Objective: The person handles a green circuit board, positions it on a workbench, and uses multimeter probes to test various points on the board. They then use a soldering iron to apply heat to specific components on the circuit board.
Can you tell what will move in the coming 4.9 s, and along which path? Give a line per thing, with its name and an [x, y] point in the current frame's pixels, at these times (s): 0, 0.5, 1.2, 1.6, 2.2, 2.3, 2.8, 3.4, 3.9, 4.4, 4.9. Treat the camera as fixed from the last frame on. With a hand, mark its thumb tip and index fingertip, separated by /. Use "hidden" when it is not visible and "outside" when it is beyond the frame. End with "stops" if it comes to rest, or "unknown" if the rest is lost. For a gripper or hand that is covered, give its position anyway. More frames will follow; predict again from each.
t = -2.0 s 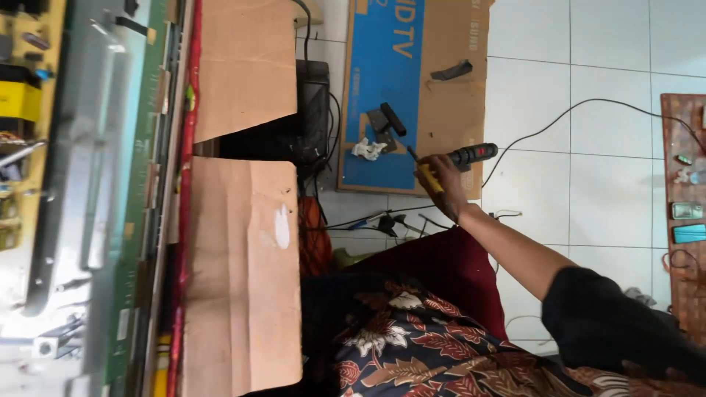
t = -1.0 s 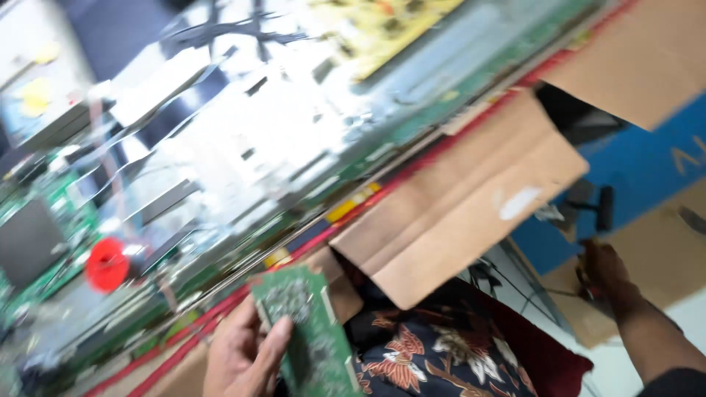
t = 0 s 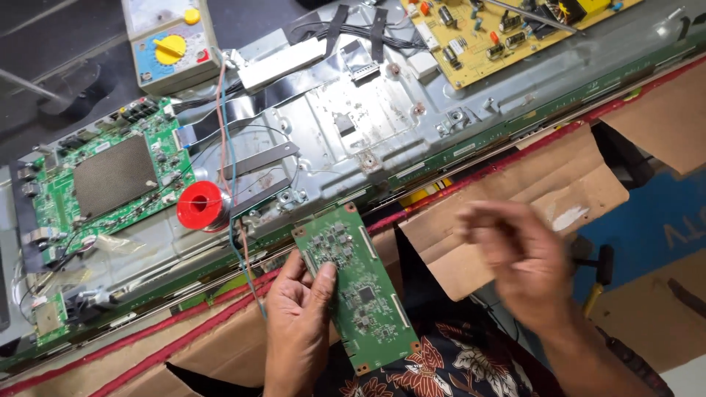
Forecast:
small green circuit board: [354, 289] [361, 320] [323, 98] [321, 104] [317, 115] [317, 115] [324, 147] [338, 171] [336, 170] [343, 167] [364, 113]
left hand: [331, 265]/[328, 237] [344, 299]/[345, 261] [296, 161]/[274, 51] [291, 161]/[280, 65] [290, 156]/[285, 82] [290, 159]/[282, 80] [363, 193]/[274, 125] [374, 205]/[299, 168] [371, 206]/[300, 169] [362, 201]/[302, 157] [358, 202]/[298, 125]
right hand: [487, 235]/[477, 213] [361, 281]/[348, 268] [398, 98]/[389, 97] [377, 106]/[379, 68] [365, 107]/[368, 69] [366, 106]/[367, 68] [366, 95]/[354, 55] [352, 94]/[332, 79] [350, 94]/[329, 79] [349, 90]/[334, 73] [420, 61]/[417, 45]

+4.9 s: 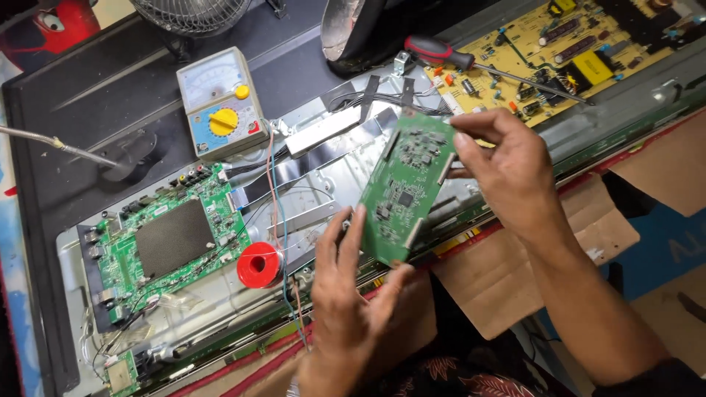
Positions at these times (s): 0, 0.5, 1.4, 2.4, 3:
small green circuit board: [406, 185] [397, 187] [389, 182] [379, 189] [379, 189]
left hand: [407, 267]/[358, 208] [354, 240]/[354, 180] [346, 224]/[349, 167] [278, 342]/[273, 327] [298, 327]/[282, 309]
right hand: [456, 144]/[451, 128] [446, 194]/[452, 157] [445, 194]/[444, 170] [403, 342]/[387, 321] [389, 389]/[374, 367]

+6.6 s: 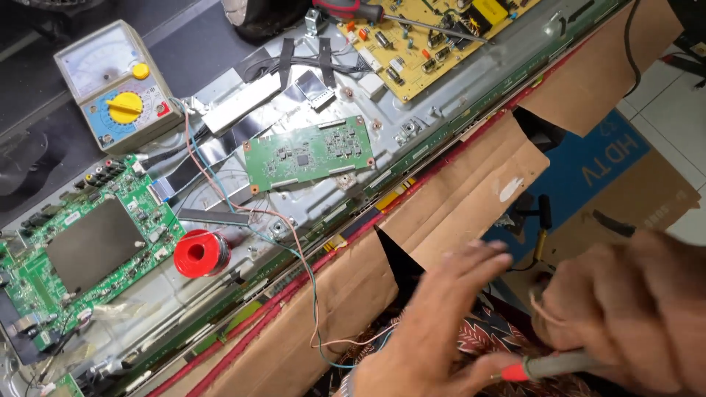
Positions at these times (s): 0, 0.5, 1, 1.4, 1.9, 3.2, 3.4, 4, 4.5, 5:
red-tipped grey multimeter probe: [568, 363] [498, 298] [433, 235] [440, 223] [513, 175] [411, 154] stops
black-tipped grey multimeter probe: hidden [418, 275] [389, 270] [337, 253] [256, 217] [309, 191] stops
left hand: [516, 366]/[501, 263] [428, 267]/[445, 267] [410, 251]/[436, 247] [327, 223]/[329, 201] [251, 223]/[274, 203] [332, 165]/[328, 154] stops
right hand: [671, 310]/[698, 367] [525, 254]/[559, 254] [446, 227]/[428, 241] [417, 270]/[408, 247] [449, 143]/[440, 135] [360, 152]/[359, 142] [361, 153]/[359, 144] stops

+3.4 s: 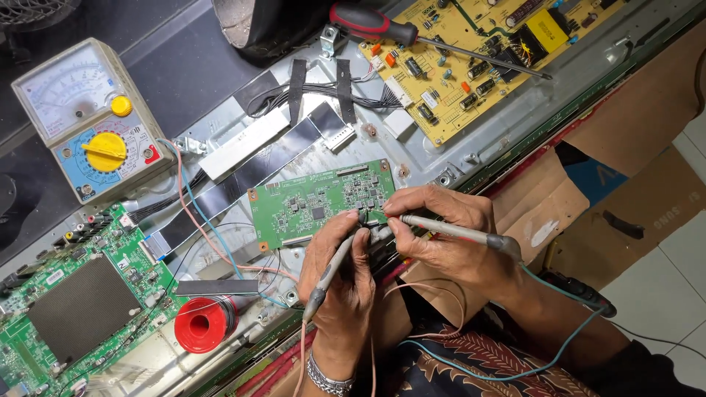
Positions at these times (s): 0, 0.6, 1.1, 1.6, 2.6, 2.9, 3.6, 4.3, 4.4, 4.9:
red-tipped grey multimeter probe: [452, 230] [453, 230] [451, 230] [450, 230] [450, 228] [450, 229] [451, 229] [452, 231] [451, 231] [468, 232]
black-tipped grey multimeter probe: [333, 266] [334, 267] [334, 268] [335, 266] [332, 268] [333, 267] [336, 267] [336, 267] [335, 267] [259, 343]
left hand: [359, 232]/[355, 220] [361, 233]/[356, 220] [362, 237]/[355, 221] [361, 236]/[357, 222] [361, 236]/[359, 221] [360, 237]/[358, 223] [363, 238]/[357, 225] [363, 239]/[359, 226] [363, 238]/[358, 225] [308, 291]/[304, 269]
right hand: [392, 218]/[391, 210] [392, 217]/[393, 211] [389, 220]/[390, 211] [390, 219]/[391, 213] [389, 216]/[389, 208] [390, 219]/[389, 210] [389, 218]/[387, 212] [390, 218]/[388, 213] [389, 218]/[387, 212] [408, 206]/[399, 187]

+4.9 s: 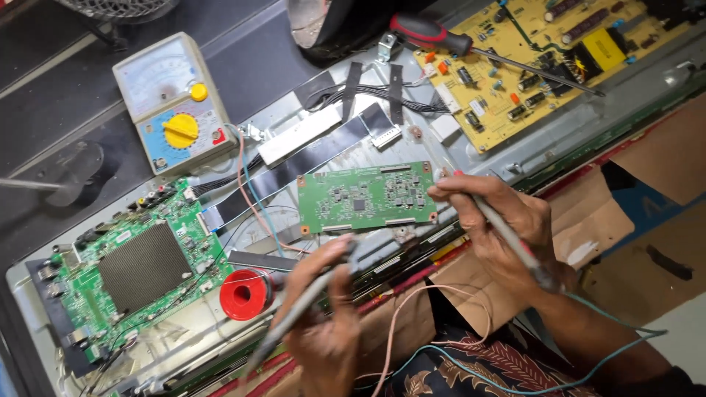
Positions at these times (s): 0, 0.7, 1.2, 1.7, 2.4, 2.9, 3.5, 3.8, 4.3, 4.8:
red-tipped grey multimeter probe: [504, 232] [446, 209] [434, 223] [376, 224] [380, 222] stops
black-tipped grey multimeter probe: [298, 309] [259, 288] [262, 280] [266, 281] [265, 275] [267, 269] stops
left hand: [346, 268]/[344, 249] [296, 259]/[291, 241] [297, 253]/[294, 241] [298, 252]/[292, 243] stops
right hand: [446, 202]/[439, 182] [403, 208]/[390, 166] [377, 219]/[367, 195] [322, 227]/[321, 216] [329, 223]/[324, 215] [320, 226]/[320, 219] [323, 221]/[323, 217] stops

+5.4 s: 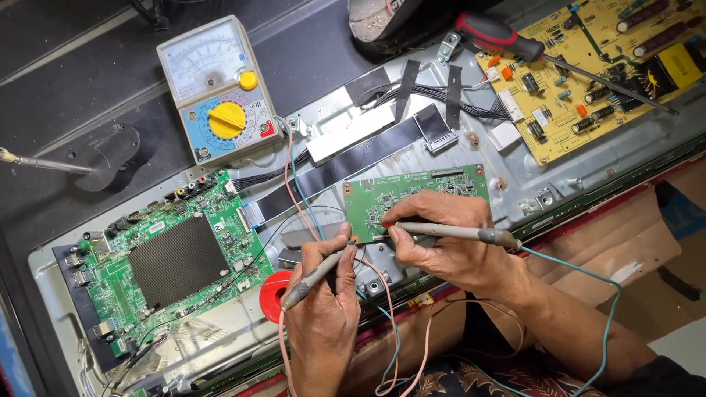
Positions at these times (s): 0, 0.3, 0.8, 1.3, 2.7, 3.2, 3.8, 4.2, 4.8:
red-tipped grey multimeter probe: [449, 232] [448, 232] [444, 231] [516, 241] [571, 227] [565, 237] stops
right hand: [389, 227]/[387, 222] [389, 229]/[386, 222] [386, 232]/[384, 225] [445, 223]/[437, 210] [507, 210]/[499, 200] [501, 214]/[497, 203] [504, 216]/[503, 207] [504, 217]/[500, 211] [501, 221]/[496, 216]

